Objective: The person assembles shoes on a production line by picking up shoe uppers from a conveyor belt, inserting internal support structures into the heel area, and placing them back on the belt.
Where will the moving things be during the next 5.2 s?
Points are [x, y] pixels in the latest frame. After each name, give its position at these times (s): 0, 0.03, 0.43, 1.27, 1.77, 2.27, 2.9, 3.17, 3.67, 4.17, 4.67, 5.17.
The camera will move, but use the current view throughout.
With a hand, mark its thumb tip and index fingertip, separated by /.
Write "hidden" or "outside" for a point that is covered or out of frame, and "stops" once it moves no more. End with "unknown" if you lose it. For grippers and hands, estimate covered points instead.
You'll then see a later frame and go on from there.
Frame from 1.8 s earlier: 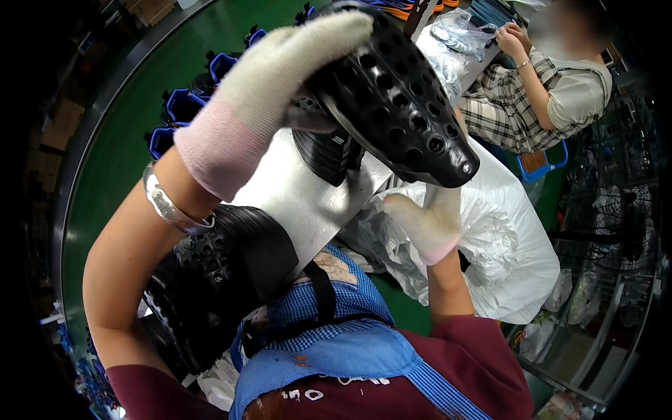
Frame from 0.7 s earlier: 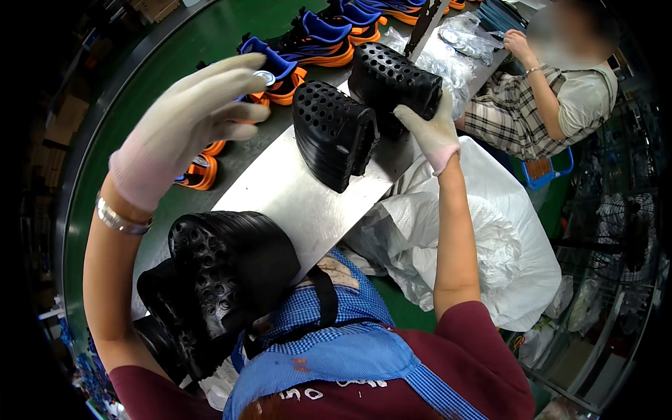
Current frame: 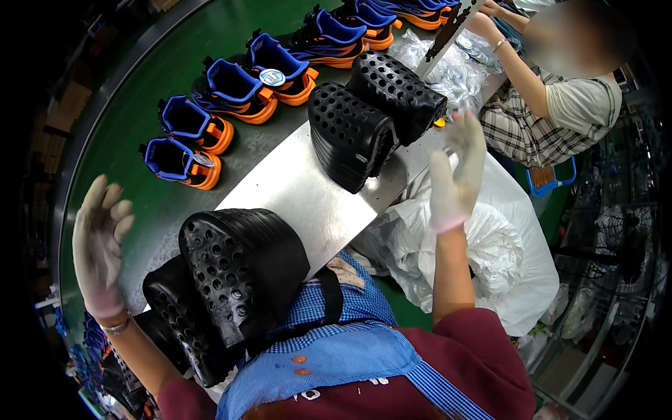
stack of black perforated shoe inserts: [399, 89] [399, 89] [404, 89] [420, 68] [403, 54] stops
stack of black perforated shoe inserts: [350, 134] [350, 134] [353, 126] [377, 104] [383, 99] stops
black, blue and orange sneaker: [181, 163] [181, 163] [181, 163] [181, 163] [181, 163] [181, 163] [181, 163] [181, 163] [168, 161] [167, 173] [185, 151] [160, 152]
black, blue and orange sneaker: [195, 124] [195, 124] [195, 124] [195, 124] [195, 124] [195, 124] [195, 124] [195, 124] [178, 120] [184, 139] [202, 116] [196, 124]
left hand: [81, 211]/[103, 179] [80, 219]/[99, 187] [120, 276]/[121, 253] [202, 314]/[190, 303] [218, 312]/[203, 301] [237, 308]/[215, 294] [198, 256]/[184, 242] [202, 169]/[180, 150] [177, 138]/[174, 138] [194, 164]/[190, 159] [230, 145]/[229, 130] [194, 157]/[196, 149]
right hand: [417, 157]/[455, 115] [407, 170]/[440, 124] [312, 183]/[315, 145] [337, 154]/[349, 119] [332, 175]/[329, 155] [340, 172]/[335, 153] [345, 160]/[338, 147] [349, 157]/[340, 145] [355, 150]/[347, 141] [358, 149]/[349, 139] [355, 153]/[346, 141] [412, 105]/[405, 78]

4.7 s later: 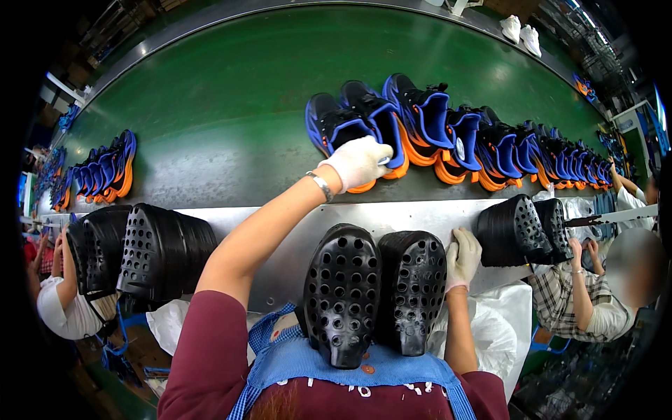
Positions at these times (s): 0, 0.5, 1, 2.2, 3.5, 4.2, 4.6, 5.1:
black, blue and orange sneaker: [338, 134] [338, 126] [347, 139] hidden [308, 129] [311, 134] [285, 123] [270, 121]
black, blue and orange sneaker: [378, 124] [334, 130] stops
black perforated shoe insert: hidden [528, 218] [529, 217] [320, 146] hidden hidden hidden hidden
left hand: [384, 169]/[391, 156] [367, 161]/[371, 155] [335, 187]/[341, 172] [271, 114]/[291, 106] [348, 174]/[339, 172] [338, 171]/[324, 170] [295, 157]/[286, 151] [271, 138]/[269, 137]
right hand: [456, 246]/[456, 233] [533, 259]/[543, 242] [541, 251]/[548, 228] [335, 183]/[347, 140] [321, 127]/[322, 118] [332, 131]/[345, 128] [585, 203]/[586, 196] [562, 255]/[577, 240]

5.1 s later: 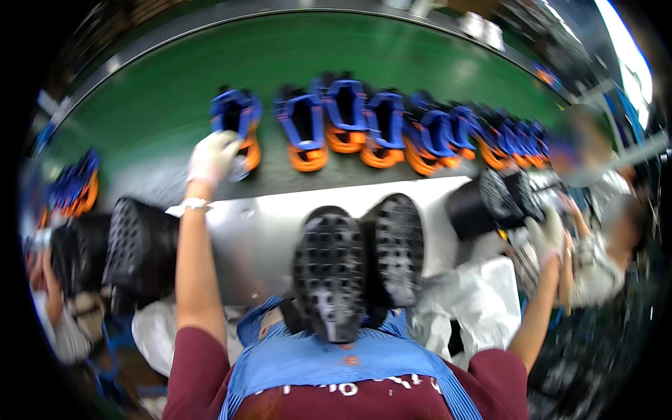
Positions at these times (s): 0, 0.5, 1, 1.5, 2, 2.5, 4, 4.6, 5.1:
black, blue and orange sneaker: [236, 126] [219, 121] [193, 141] stops
black, blue and orange sneaker: [301, 128] [301, 128] [301, 128] [301, 128] [274, 123] [274, 120] [215, 130] stops
black, blue and orange sneaker: [342, 111] [342, 111] [342, 111] [342, 111] [342, 111] [342, 111] [295, 104] [286, 129] [285, 123]
black perforated shoe insert: [527, 195] [534, 194] [419, 114] [272, 152] [282, 137] hidden hidden hidden hidden
black perforated shoe insert: hidden hidden hidden hidden hidden hidden [498, 191] [497, 189] [517, 170]
left hand: [239, 141]/[237, 141] [228, 116]/[224, 126] [273, 131]/[264, 109] [270, 141]/[285, 137] [304, 166]/[296, 146] [302, 162]/[295, 162] [305, 145]/[302, 122] [302, 168]/[292, 161] [306, 152]/[298, 124]
right hand: [530, 222]/[543, 206] [545, 224]/[551, 209] [457, 158]/[471, 123] [304, 170]/[324, 157] [310, 128]/[335, 130] [274, 127]/[290, 123] [518, 218]/[526, 199] [515, 218]/[517, 199] [531, 213]/[539, 187]

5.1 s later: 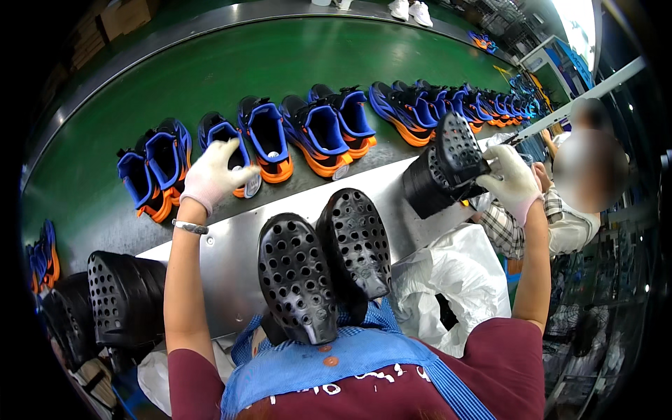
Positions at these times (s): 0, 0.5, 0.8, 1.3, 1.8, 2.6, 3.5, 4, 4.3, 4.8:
black, blue and orange sneaker: [226, 147] [206, 146] [206, 146] [206, 146] [206, 146] [201, 156] [201, 155] [202, 157] [184, 166] [168, 179]
black, blue and orange sneaker: [266, 138] [266, 138] [266, 138] [266, 138] [266, 138] [266, 138] [266, 138] [266, 138] [266, 138] [246, 139]
black perforated shoe insert: [458, 155] [320, 143] [310, 137] [289, 139] [286, 137] [235, 157] hidden hidden hidden hidden
black perforated shoe insert: [459, 145] [322, 128] [374, 124] [450, 171] [458, 164] stops
left hand: [251, 171]/[239, 144] [263, 142]/[281, 143] [274, 128]/[283, 136] [260, 142]/[268, 144] [260, 150]/[259, 160] [233, 186]/[226, 177] [245, 175]/[244, 183] [238, 180]/[234, 187] [200, 196]/[194, 174] [257, 170]/[248, 162]
right hand: [483, 182]/[486, 156] [366, 168]/[364, 129] [407, 170]/[409, 133] [480, 191]/[475, 175] [329, 164]/[343, 148] [249, 165]/[279, 150] [197, 150]/[216, 145] [198, 156]/[216, 150] [390, 99]/[392, 96] [495, 178]/[503, 166]

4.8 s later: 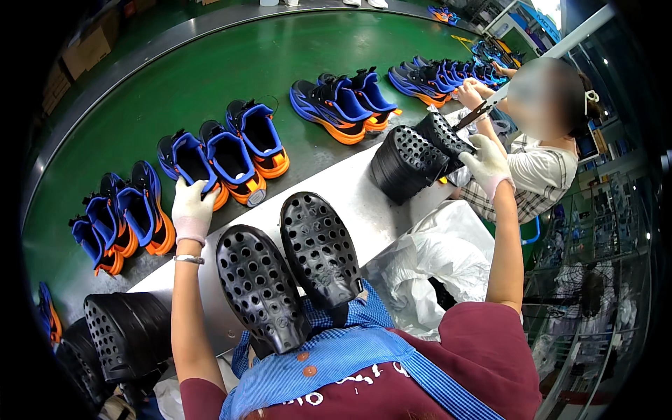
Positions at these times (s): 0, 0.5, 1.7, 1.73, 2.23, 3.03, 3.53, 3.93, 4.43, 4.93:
black, blue and orange sneaker: [192, 168] [193, 169] [168, 172] [169, 170] [182, 166] [175, 172] [175, 175] [152, 195] stops
black, blue and orange sneaker: [233, 163] [233, 163] [233, 163] [233, 163] [233, 163] [233, 163] [233, 163] [233, 163] [238, 151] [235, 148]
black perforated shoe insert: [416, 150] [416, 150] [416, 150] [416, 150] [416, 150] [416, 150] [416, 150] [416, 150] [428, 139] [399, 99]
black perforated shoe insert: [446, 132] [458, 128] [197, 177] [199, 175] [202, 168] hidden hidden hidden hidden hidden
left hand: [215, 192]/[205, 186] [214, 194]/[205, 184] [210, 197]/[201, 184] [215, 199]/[203, 183] [218, 192]/[217, 193] [214, 194]/[214, 196] [201, 195]/[197, 199] [229, 204]/[212, 182] [256, 172]/[248, 167] [248, 151]/[232, 131]
right hand: [463, 154]/[471, 140] [469, 153]/[480, 138] [209, 179]/[231, 168] [209, 175]/[231, 163] [201, 159]/[226, 145] [175, 170]/[185, 163] [262, 118]/[264, 109] [450, 132]/[451, 121] [450, 165]/[451, 145] [432, 142]/[434, 113]

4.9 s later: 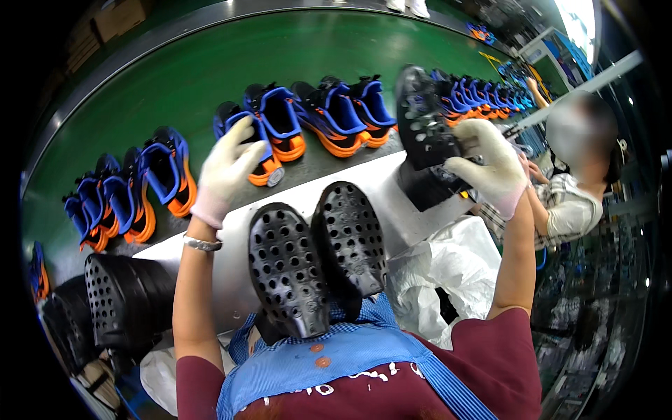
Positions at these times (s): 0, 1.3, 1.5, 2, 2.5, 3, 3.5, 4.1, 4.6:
black, blue and orange sneaker: [248, 142] [213, 143] [220, 139] [219, 143] [227, 139] [209, 150] stops
black perforated shoe insert: [423, 118] [259, 145] [247, 138] hidden hidden hidden hidden hidden hidden
black perforated shoe insert: hidden hidden hidden hidden hidden [488, 152] [483, 151] [443, 107] [271, 141]
left hand: [262, 146]/[249, 123] [264, 178]/[255, 159] [267, 171]/[262, 162] [271, 175]/[264, 175] [265, 173]/[252, 172] [224, 173]/[214, 162] [275, 154]/[270, 131] [286, 146]/[279, 124] [253, 136]/[281, 128]
right hand: [449, 167]/[456, 137] [266, 139]/[292, 129] [252, 132]/[272, 125] [242, 142]/[247, 140] [248, 146]/[256, 137] [501, 146]/[502, 141] [494, 173]/[503, 163] [464, 139]/[473, 119] [306, 155]/[326, 140]

